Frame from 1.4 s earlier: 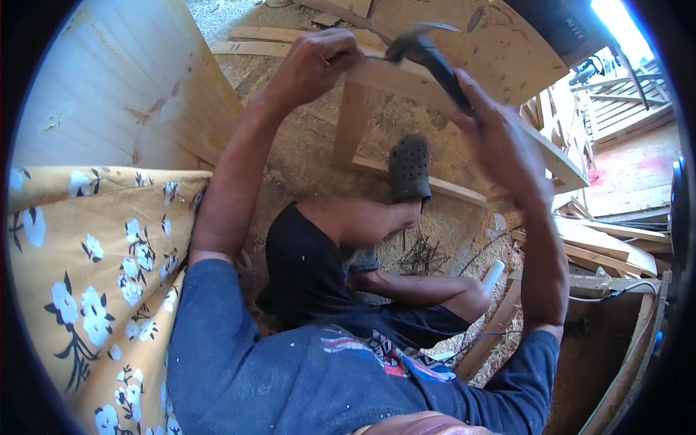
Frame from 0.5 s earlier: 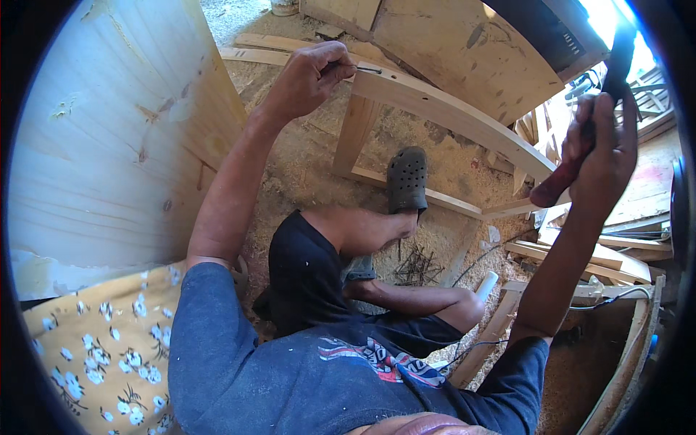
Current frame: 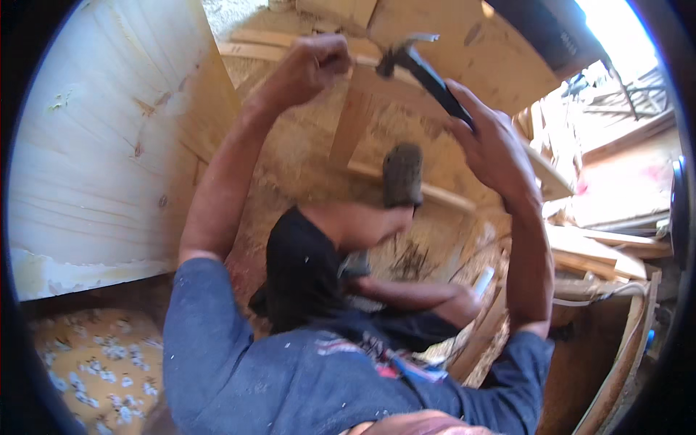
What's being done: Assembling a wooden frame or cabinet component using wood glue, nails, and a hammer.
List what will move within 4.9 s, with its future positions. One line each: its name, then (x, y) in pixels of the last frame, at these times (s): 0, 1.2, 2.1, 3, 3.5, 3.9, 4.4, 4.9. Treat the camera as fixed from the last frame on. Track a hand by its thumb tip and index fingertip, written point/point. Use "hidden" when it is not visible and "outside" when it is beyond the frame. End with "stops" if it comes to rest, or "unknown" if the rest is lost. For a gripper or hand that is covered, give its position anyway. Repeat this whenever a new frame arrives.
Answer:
claw hammer with red and black handle: (437, 85) (478, 252) (436, 275) stops
rectangular wooden frame: (424, 100) (475, 116) (486, 123) (488, 108) (481, 102) (484, 102) (501, 105) (552, 101)
left hand: (348, 63)/(341, 65) (373, 76)/(370, 67) (377, 82)/(376, 71) (390, 59)/(385, 49) (377, 66)/(373, 36) (396, 60)/(389, 33) (462, 90)/(457, 65) (481, 34)/(480, 13)
right hand: (455, 124)/(456, 107) (466, 270)/(468, 272) (545, 162)/(551, 158) (533, 193)/(552, 182) (563, 275)/(576, 269) (549, 244)/(561, 235) (515, 184)/(519, 182) (593, 197)/(598, 200)

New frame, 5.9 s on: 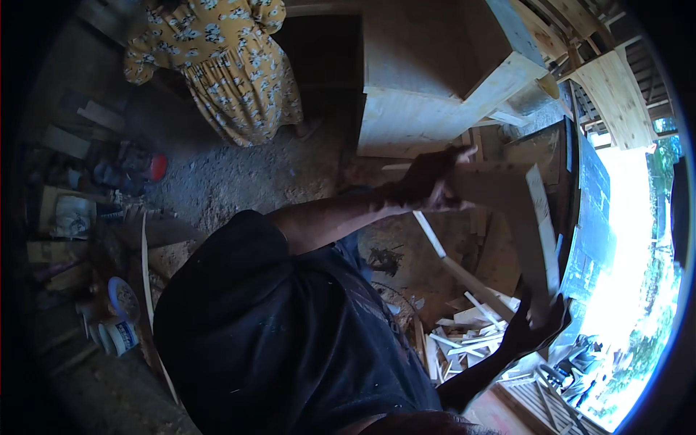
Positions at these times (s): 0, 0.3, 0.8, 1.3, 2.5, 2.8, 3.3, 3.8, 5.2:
rectangular wooden frame: (527, 223) (477, 158) (400, 78) (420, 97) (413, 71) (419, 68) (366, 46) (343, 44) (295, 32)
left hand: (465, 208)/(471, 148) (398, 144)/(389, 95) (311, 40)/(313, 24) (259, 33)/(268, 24) (265, 173)/(260, 159) (269, 198)/(265, 187) (302, 51)/(296, 44) (294, 51)/(288, 46) (274, 47)/(247, 34)
right hand: (528, 289)/(561, 292) (510, 234)/(558, 215) (441, 175)/(472, 114) (451, 191)/(485, 131) (442, 152)/(470, 99) (451, 141)/(471, 91) (377, 94)/(396, 76) (346, 82)/(363, 77) (331, 41)/(335, 32)

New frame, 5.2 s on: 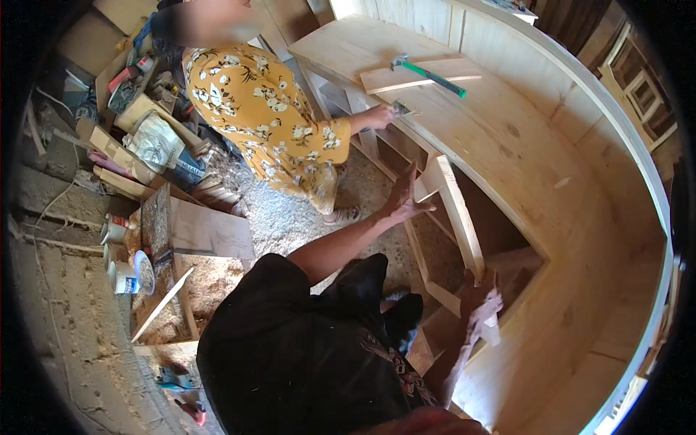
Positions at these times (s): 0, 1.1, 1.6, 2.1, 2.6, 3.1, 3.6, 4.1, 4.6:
rectangular wooden frame: (459, 217) (476, 202) (442, 234) (448, 227) (494, 183) (486, 205) (484, 211) (483, 195) (415, 247)
left hand: (429, 202)/(412, 160) (447, 180)/(429, 165) (460, 170)/(438, 150) (465, 167)/(448, 139) (461, 174)/(444, 150) (449, 190)/(429, 163) (435, 188)/(416, 166) (441, 177)/(425, 155) (430, 180)/(412, 156)
right hand: (477, 276)/(493, 267) (502, 235)/(508, 218) (514, 216)/(515, 197) (522, 208)/(522, 191) (523, 219)/(527, 202) (505, 231)/(505, 220) (494, 264)/(511, 281) (489, 261)/(508, 274) (493, 259)/(511, 274)

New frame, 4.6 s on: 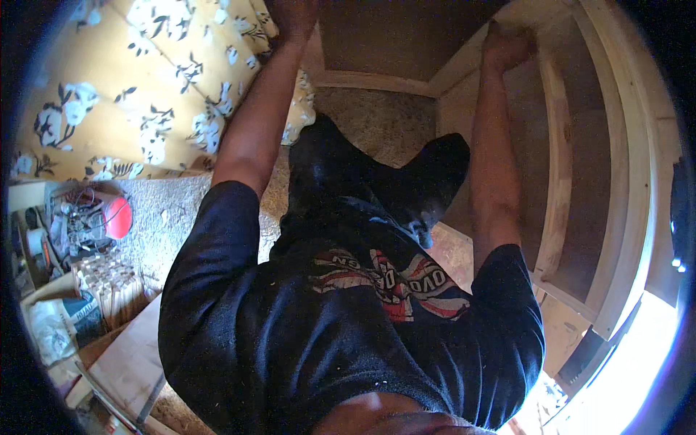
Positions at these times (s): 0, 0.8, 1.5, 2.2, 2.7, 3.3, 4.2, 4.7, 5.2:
rectangular wooden frame: (375, 82) outside outside outside outside outside outside outside outside
right hand: (490, 20)/(526, 24) (456, 60)/(477, 53) (429, 63)/(459, 64) (439, 54)/(461, 52) (432, 50)/(454, 47) (434, 33)/(460, 32) (440, 42)/(461, 42) (439, 52)/(461, 48) (433, 58)/(449, 53)

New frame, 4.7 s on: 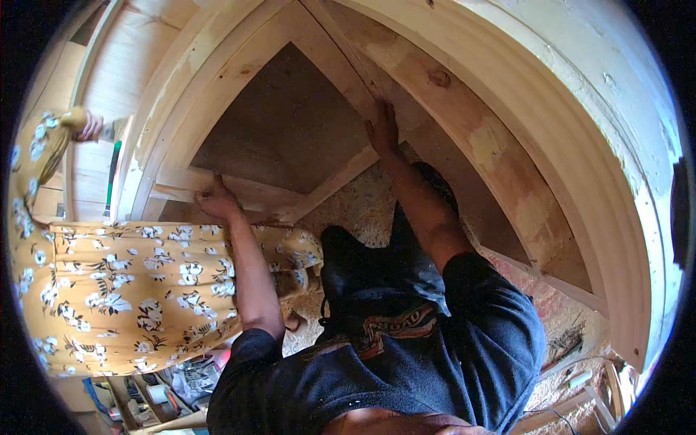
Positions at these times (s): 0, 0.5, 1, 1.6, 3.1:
rectangular wooden frame: (231, 85) (240, 91) (275, 72) (266, 99) (296, 125)
left hand: (218, 173)/(206, 182) (225, 180)/(209, 191) (260, 159)/(232, 170) (264, 160)/(238, 171) (271, 189)/(250, 193)
right hand: (368, 119)/(378, 98) (372, 126)/(379, 107) (400, 134)/(401, 117) (400, 145)/(398, 127) (308, 128)/(279, 95)

